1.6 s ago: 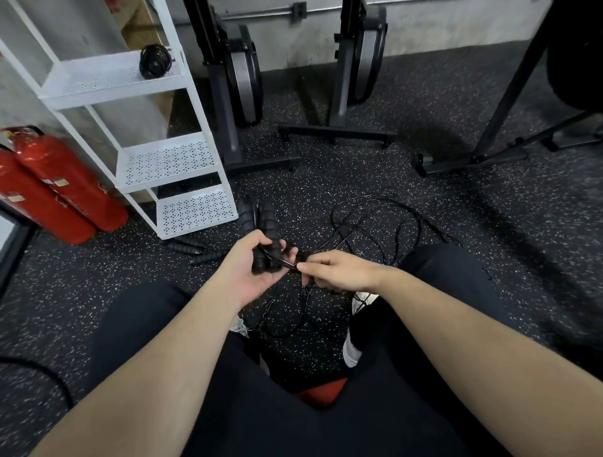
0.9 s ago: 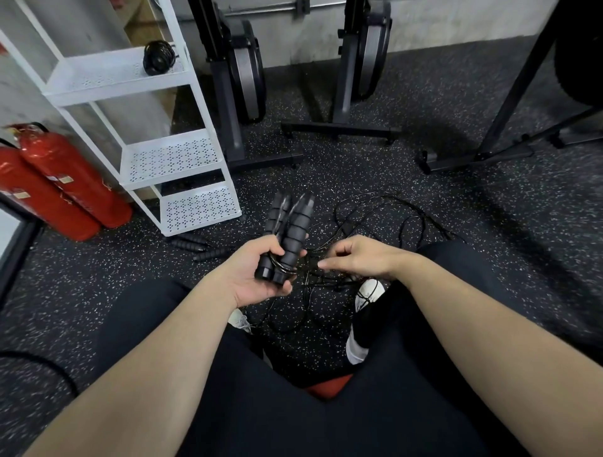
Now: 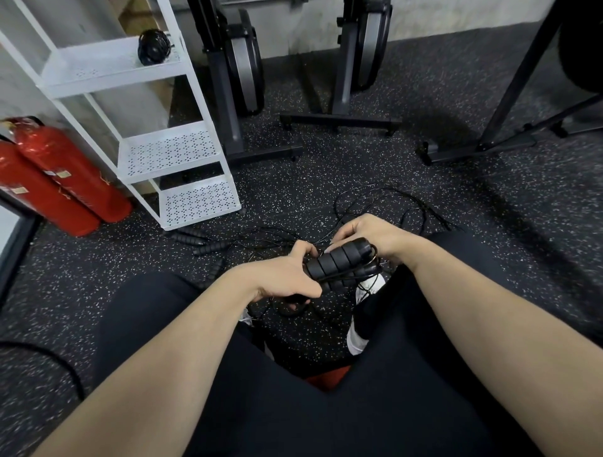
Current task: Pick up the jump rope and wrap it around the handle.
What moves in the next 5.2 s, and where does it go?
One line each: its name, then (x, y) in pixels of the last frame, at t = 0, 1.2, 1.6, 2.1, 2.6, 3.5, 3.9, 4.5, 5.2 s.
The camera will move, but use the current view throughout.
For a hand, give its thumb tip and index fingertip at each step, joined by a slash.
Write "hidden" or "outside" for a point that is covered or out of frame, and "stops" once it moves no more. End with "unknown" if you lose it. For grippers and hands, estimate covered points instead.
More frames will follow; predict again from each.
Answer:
black jump rope with foam handles: (328, 270) (289, 253) (300, 247) (306, 241) (314, 230) (295, 232) (299, 222) (303, 219) (301, 238)
left hand: (312, 294)/(318, 260) (300, 266)/(285, 254) (309, 266)/(299, 246) (315, 265)/(300, 228) (322, 245)/(300, 215) (303, 242)/(292, 227) (301, 237)/(297, 221) (302, 233)/(309, 225) (328, 264)/(295, 232)
right hand: (330, 253)/(331, 254) (296, 254)/(297, 252) (296, 248)/(316, 259) (293, 248)/(321, 261) (303, 231)/(323, 245) (306, 232)/(313, 250) (308, 229)/(310, 235) (310, 228)/(310, 235) (298, 250)/(309, 255)

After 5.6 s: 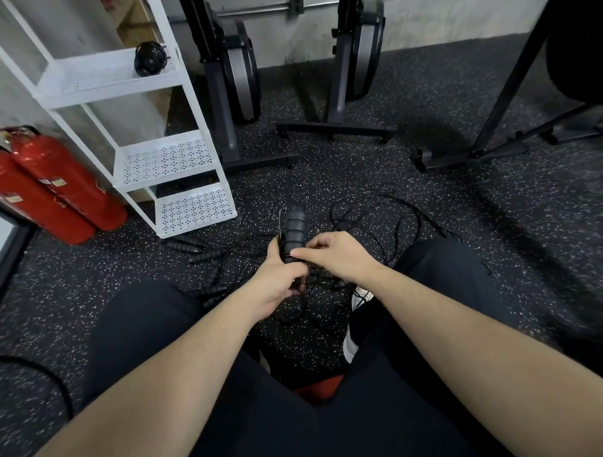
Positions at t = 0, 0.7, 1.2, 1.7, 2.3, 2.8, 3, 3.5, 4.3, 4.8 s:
black jump rope with foam handles: (294, 244) (290, 237) (298, 234) (304, 231) (293, 235) (281, 227) (289, 235) (293, 234) (307, 237) (292, 237)
left hand: (304, 275)/(295, 237) (301, 266)/(296, 241) (297, 261)/(312, 240) (301, 235)/(304, 229) (290, 228)/(301, 237) (274, 221)/(295, 234) (279, 229)/(302, 243) (286, 227)/(309, 247) (304, 225)/(307, 232) (293, 229)/(296, 236)
right hand: (293, 249)/(303, 254) (299, 240)/(308, 252) (302, 238)/(306, 247) (304, 236)/(318, 243) (300, 237)/(304, 248) (302, 231)/(305, 241) (301, 236)/(306, 225) (297, 243)/(291, 238) (298, 235)/(318, 236) (296, 233)/(311, 242)

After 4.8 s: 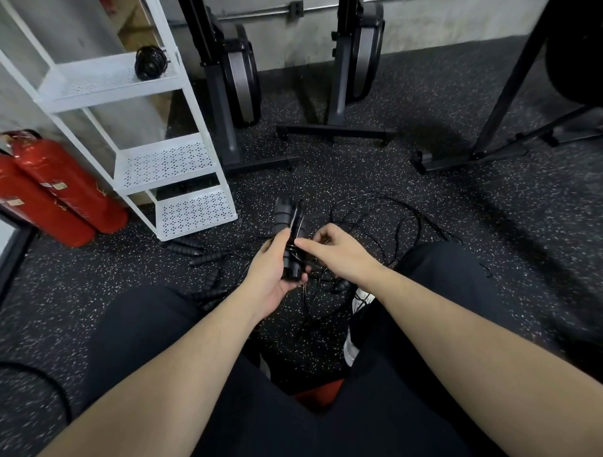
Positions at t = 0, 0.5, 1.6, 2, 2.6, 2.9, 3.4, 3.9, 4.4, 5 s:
black jump rope with foam handles: (291, 240) (288, 238) (303, 244) (295, 244) (295, 246) (299, 246) (302, 245) (293, 234) (289, 230) (279, 221)
left hand: (292, 232)/(296, 239) (286, 228)/(308, 241) (323, 272)/(296, 245) (308, 261)/(293, 250) (310, 258)/(313, 255) (313, 259)/(318, 259) (316, 247)/(319, 247) (299, 228)/(308, 234) (282, 219)/(312, 237) (264, 213)/(292, 227)
right hand: (296, 236)/(310, 245) (297, 236)/(313, 248) (296, 255)/(313, 259) (293, 245)/(306, 258) (300, 240)/(305, 251) (299, 242)/(305, 261) (301, 240)/(325, 254) (304, 234)/(301, 231) (312, 233)/(314, 247) (313, 237)/(328, 254)

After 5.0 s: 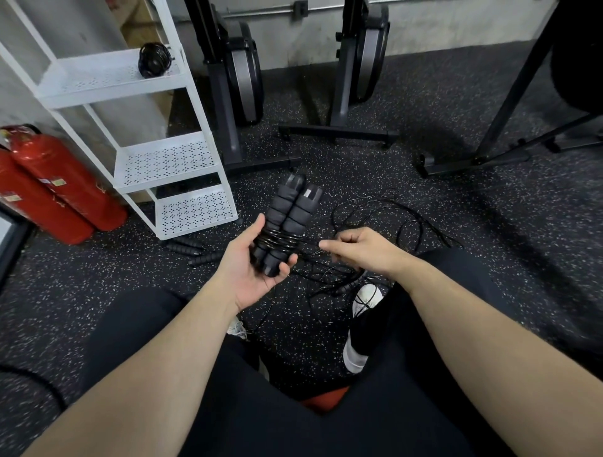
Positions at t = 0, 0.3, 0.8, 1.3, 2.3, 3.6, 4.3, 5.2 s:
black jump rope with foam handles: (285, 226) (277, 223) (307, 271) (313, 296) (298, 262) (298, 248) (312, 249) (290, 244)
left hand: (270, 217)/(298, 233) (261, 214)/(294, 234) (307, 251)/(311, 274) (318, 282)/(313, 271) (297, 250)/(303, 233) (284, 233)/(304, 250) (328, 265)/(311, 254) (286, 231)/(301, 237)
right hand: (318, 242)/(334, 259) (319, 241)/(328, 256) (338, 262)/(337, 261) (314, 268)/(328, 260) (313, 248)/(315, 269) (309, 250)/(312, 252) (304, 247)/(305, 246) (316, 236)/(327, 257)

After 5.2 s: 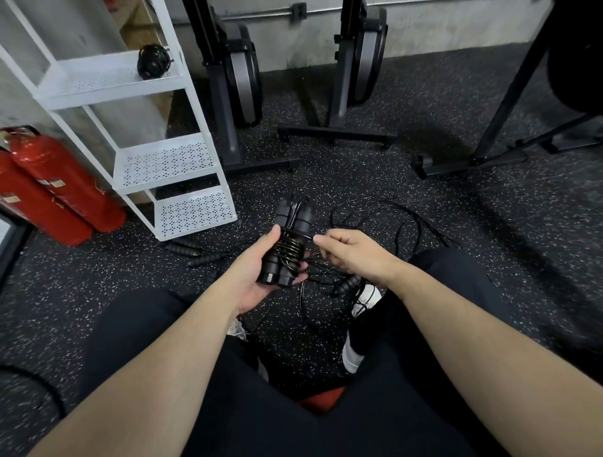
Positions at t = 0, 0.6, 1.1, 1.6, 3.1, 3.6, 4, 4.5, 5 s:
black jump rope with foam handles: (287, 244) (271, 238) (309, 286) (312, 287) (270, 251) (264, 244) (251, 242) (298, 292) (309, 293)
left hand: (284, 230)/(299, 237) (260, 221)/(292, 237) (325, 283)/(321, 262) (328, 300)/(315, 262) (272, 229)/(288, 240) (263, 220)/(289, 236) (250, 217)/(279, 235) (308, 264)/(316, 287) (328, 296)/(311, 269)
right hand: (314, 236)/(325, 257) (315, 247)/(318, 263) (337, 267)/(336, 267) (311, 277)/(322, 271) (314, 253)/(312, 267) (319, 237)/(336, 261) (326, 234)/(321, 243) (319, 249)/(326, 256) (309, 248)/(317, 248)

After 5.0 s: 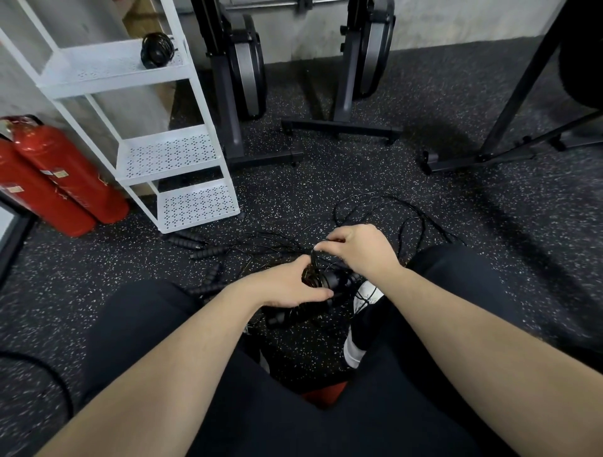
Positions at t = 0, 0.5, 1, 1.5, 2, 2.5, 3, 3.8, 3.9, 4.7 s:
black jump rope with foam handles: (313, 287) (298, 278) (288, 269) (290, 263) (290, 263) (264, 234) (288, 238) (290, 251) (286, 251) (291, 262)
left hand: (332, 291)/(315, 264) (315, 257)/(310, 240) (293, 249)/(294, 239) (297, 247)/(301, 247) (305, 236)/(303, 243) (281, 218)/(256, 202) (302, 228)/(285, 206) (298, 231)/(292, 220) (295, 230)/(288, 220) (304, 239)/(305, 226)
right hand: (314, 242)/(322, 243) (303, 245)/(308, 247) (309, 249)/(296, 243) (313, 247)/(331, 263) (310, 253)/(327, 264) (329, 225)/(331, 230) (347, 217)/(325, 229) (328, 220)/(330, 209) (321, 229)/(323, 216) (317, 240)/(316, 228)

